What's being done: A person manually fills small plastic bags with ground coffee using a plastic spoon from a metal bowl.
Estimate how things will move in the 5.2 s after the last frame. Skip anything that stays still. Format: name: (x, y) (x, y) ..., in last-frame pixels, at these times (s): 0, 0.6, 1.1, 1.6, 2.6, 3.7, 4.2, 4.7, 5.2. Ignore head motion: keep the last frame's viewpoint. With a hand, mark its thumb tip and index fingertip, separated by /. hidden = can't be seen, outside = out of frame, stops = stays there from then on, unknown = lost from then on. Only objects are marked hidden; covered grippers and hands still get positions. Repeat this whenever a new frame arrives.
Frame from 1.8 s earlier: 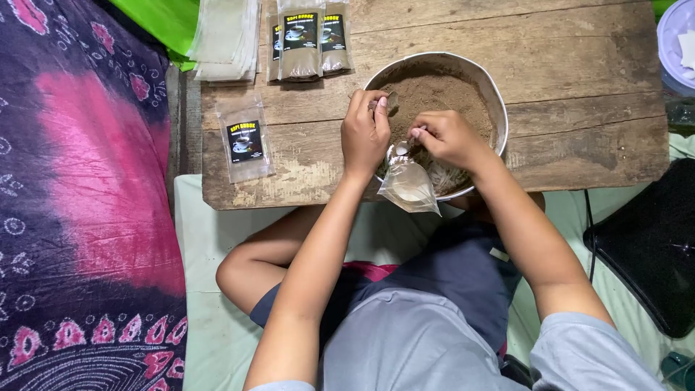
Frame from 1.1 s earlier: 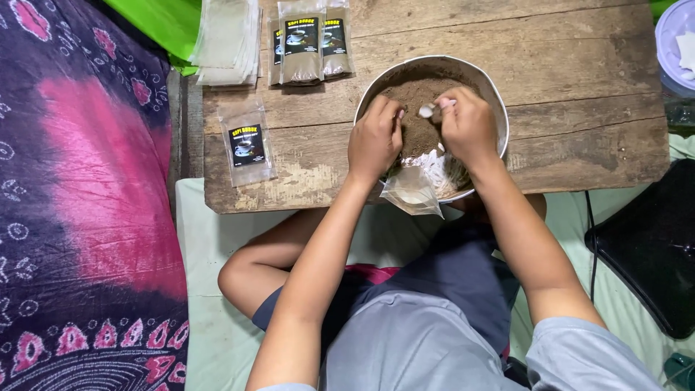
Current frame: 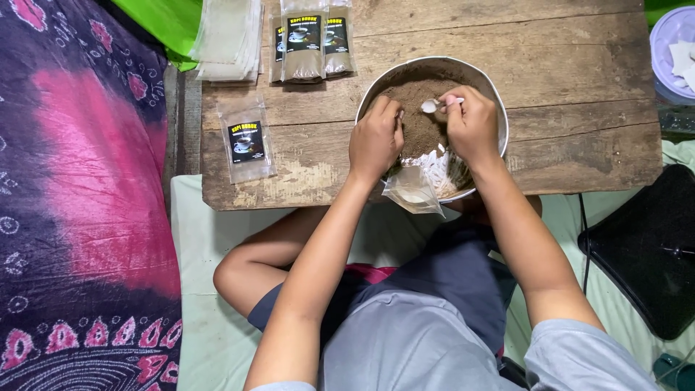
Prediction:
white plastic spoon: (441, 103) (442, 106) (437, 108) (437, 111) (458, 137) (429, 204) (436, 214) (445, 216) (445, 211)
metal spoon: (400, 114) (399, 114) hidden hidden (359, 167) (376, 212) (382, 214) stops
left hand: (397, 120)/(401, 114) (397, 118)/(400, 113) (398, 117)/(399, 113) (397, 117)/(399, 115) (355, 166)/(366, 159) (368, 218)/(378, 214) (374, 220)/(386, 216) stops
right hand: (448, 97)/(438, 102) (451, 99)/(440, 105) (444, 101)/(434, 107) (445, 101)/(435, 109) (476, 130)/(461, 127) (440, 218)/(432, 215) (449, 227)/(443, 224) (462, 224)/(451, 221) (461, 217)/(449, 215)

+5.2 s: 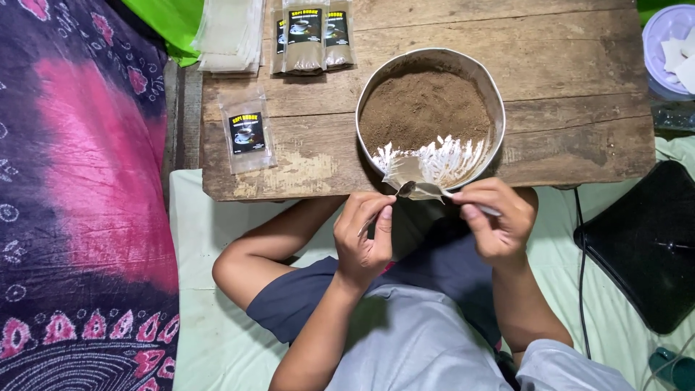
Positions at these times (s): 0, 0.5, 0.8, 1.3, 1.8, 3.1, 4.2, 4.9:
white plastic spoon: (451, 197) (452, 77) (442, 87) (439, 87) (438, 91) (440, 91) (438, 96) (432, 100)
metal spoon: (394, 197) (382, 112) (404, 95) (399, 100) (400, 100) (400, 101) (398, 102) hidden
left hand: (386, 206)/(396, 200) (379, 114)/(387, 113) (405, 96)/(408, 93) (397, 101)/(399, 98) stops
right hand: (467, 203)/(455, 201) (463, 71)/(457, 74) (447, 83)/(443, 84) (444, 82)/(438, 86) (441, 87)/(436, 93) (445, 85)/(438, 92) (447, 85)/(436, 94) (442, 87)/(431, 95)

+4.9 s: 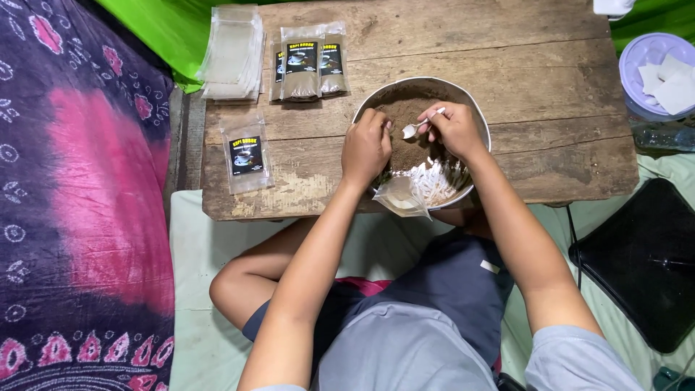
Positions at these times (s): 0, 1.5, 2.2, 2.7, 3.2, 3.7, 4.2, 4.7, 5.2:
white plastic spoon: (421, 124) (462, 194) (441, 217) (429, 224) (433, 129) (412, 124) (415, 119) (412, 126) (414, 125)
metal spoon: hidden (370, 220) (373, 222) (377, 223) (370, 142) (378, 130) (382, 129) (384, 132) (385, 134)
left hand: (387, 126)/(388, 125) (364, 223)/(373, 218) (367, 226)/(377, 222) (370, 229)/(380, 225) (369, 144)/(376, 140) (377, 129)/(382, 128) (381, 131)/(385, 127) (383, 134)/(388, 129) (382, 139)/(389, 132)
right hand: (430, 112)/(420, 119) (482, 194)/(466, 185) (447, 219)/(436, 213) (447, 237)/(435, 234) (444, 124)/(431, 126) (416, 122)/(411, 125) (422, 115)/(413, 117) (417, 123)/(413, 126) (418, 122)/(413, 125)

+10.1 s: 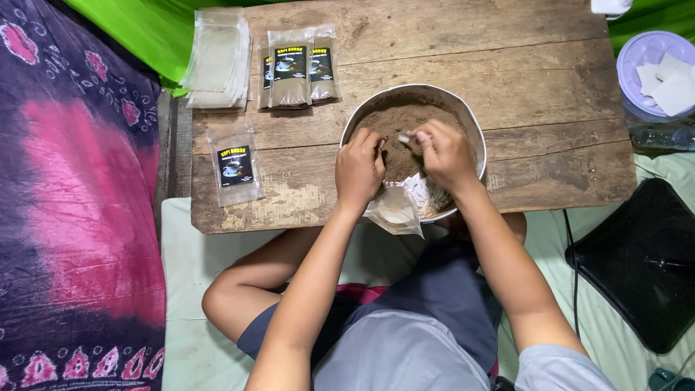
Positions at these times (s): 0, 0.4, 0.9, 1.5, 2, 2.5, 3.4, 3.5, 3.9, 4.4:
white plastic spoon: (412, 138) (415, 140) (423, 158) (417, 157) (426, 150) (420, 159) (427, 150) (422, 169) (417, 165) (403, 172)
metal spoon: (380, 147) (380, 147) (374, 161) (380, 186) (384, 184) (384, 179) (383, 181) (383, 178) (382, 177) (377, 177)
left hand: (379, 148)/(384, 142) (380, 147)/(385, 144) (371, 162)/(375, 160) (371, 191)/(380, 190) (375, 190)/(382, 180) (374, 181)/(384, 174) (373, 180)/(386, 175) (374, 180)/(384, 169) (375, 178)/(386, 172) (370, 180)/(379, 166)
right hand: (419, 133)/(412, 138) (421, 133)/(413, 138) (428, 155)/(419, 155) (417, 155)/(416, 155) (429, 150)/(424, 148) (423, 160)/(419, 158) (431, 151)/(427, 149) (425, 170)/(419, 168) (419, 165)/(415, 162) (408, 172)/(401, 173)

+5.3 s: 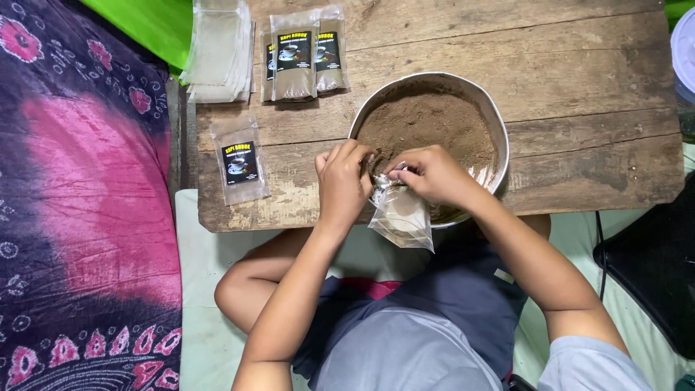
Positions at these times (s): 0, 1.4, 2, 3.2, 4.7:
white plastic spoon: (391, 175) (430, 172) (436, 145) (406, 172) (442, 168)
metal spoon: (369, 165) (395, 175) (394, 162) (390, 152) (391, 152)
left hand: (366, 165)/(374, 158) (385, 180)/(399, 168) (383, 175)/(400, 158) (380, 165)/(393, 152) (381, 166)/(394, 151)
right hand: (397, 178)/(391, 175) (437, 176)/(430, 171) (438, 146)/(434, 145) (410, 173)/(404, 169) (450, 172)/(443, 168)

